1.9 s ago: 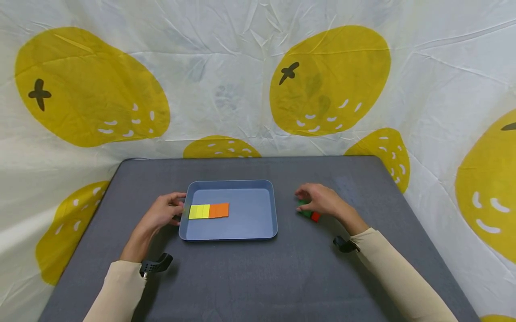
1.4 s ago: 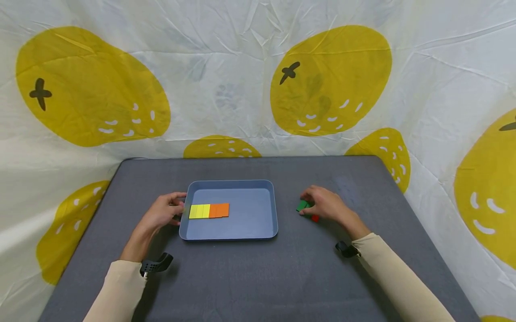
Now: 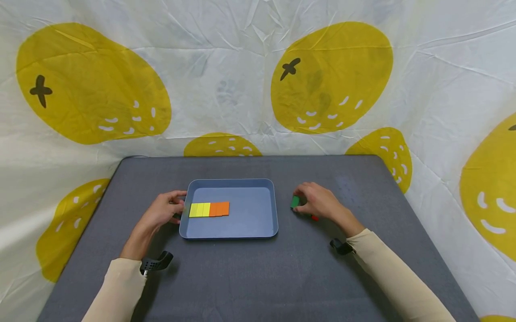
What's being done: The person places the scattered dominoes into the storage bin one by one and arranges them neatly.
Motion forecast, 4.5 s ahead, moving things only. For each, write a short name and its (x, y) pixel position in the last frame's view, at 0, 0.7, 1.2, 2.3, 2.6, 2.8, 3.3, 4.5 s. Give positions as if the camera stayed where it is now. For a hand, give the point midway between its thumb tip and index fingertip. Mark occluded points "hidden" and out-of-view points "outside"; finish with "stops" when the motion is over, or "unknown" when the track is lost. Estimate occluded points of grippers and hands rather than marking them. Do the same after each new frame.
green domino: (295, 202) (287, 199) (276, 196) (247, 202) (242, 204) (237, 205) (232, 206) (233, 206)
right hand: (300, 204) (291, 202) (280, 198) (252, 205) (246, 206) (241, 208) (237, 210) (242, 198)

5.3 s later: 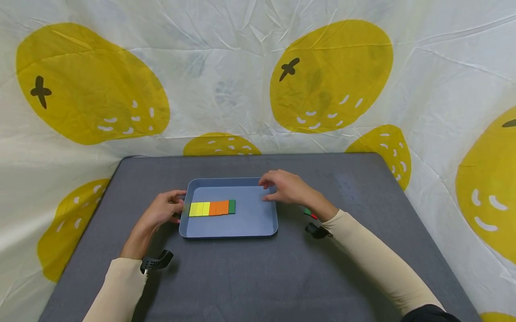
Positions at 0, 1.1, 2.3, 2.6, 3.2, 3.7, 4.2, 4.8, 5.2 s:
green domino: (307, 211) (307, 211) (306, 206) (301, 203) (287, 198) (273, 194) (262, 191) (249, 193) (246, 196)
right hand: (267, 195) (308, 205) (310, 208) (305, 206) (291, 200) (277, 197) (265, 194) (253, 196) (250, 198)

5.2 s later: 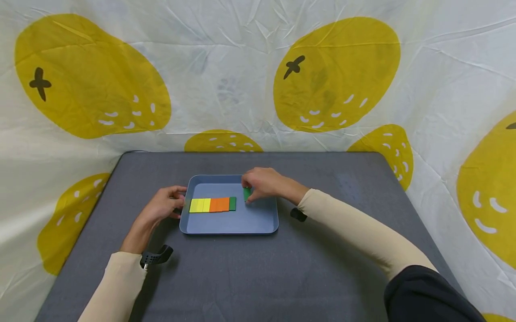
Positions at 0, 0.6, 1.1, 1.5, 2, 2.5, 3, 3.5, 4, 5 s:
green domino: (248, 194) (242, 201) stops
right hand: (251, 197) (245, 203) (243, 206) (242, 205) (244, 199) (256, 195) (275, 198) (296, 201) (312, 207) (322, 211)

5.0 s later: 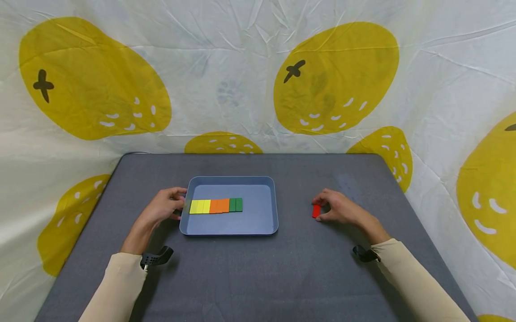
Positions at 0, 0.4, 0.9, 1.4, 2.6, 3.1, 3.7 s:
red domino: (316, 211) (312, 209) (304, 205) (294, 199) (260, 192) (251, 195) (247, 203)
right hand: (321, 212) (317, 211) (309, 206) (298, 200) (264, 193) (255, 197) (252, 204)

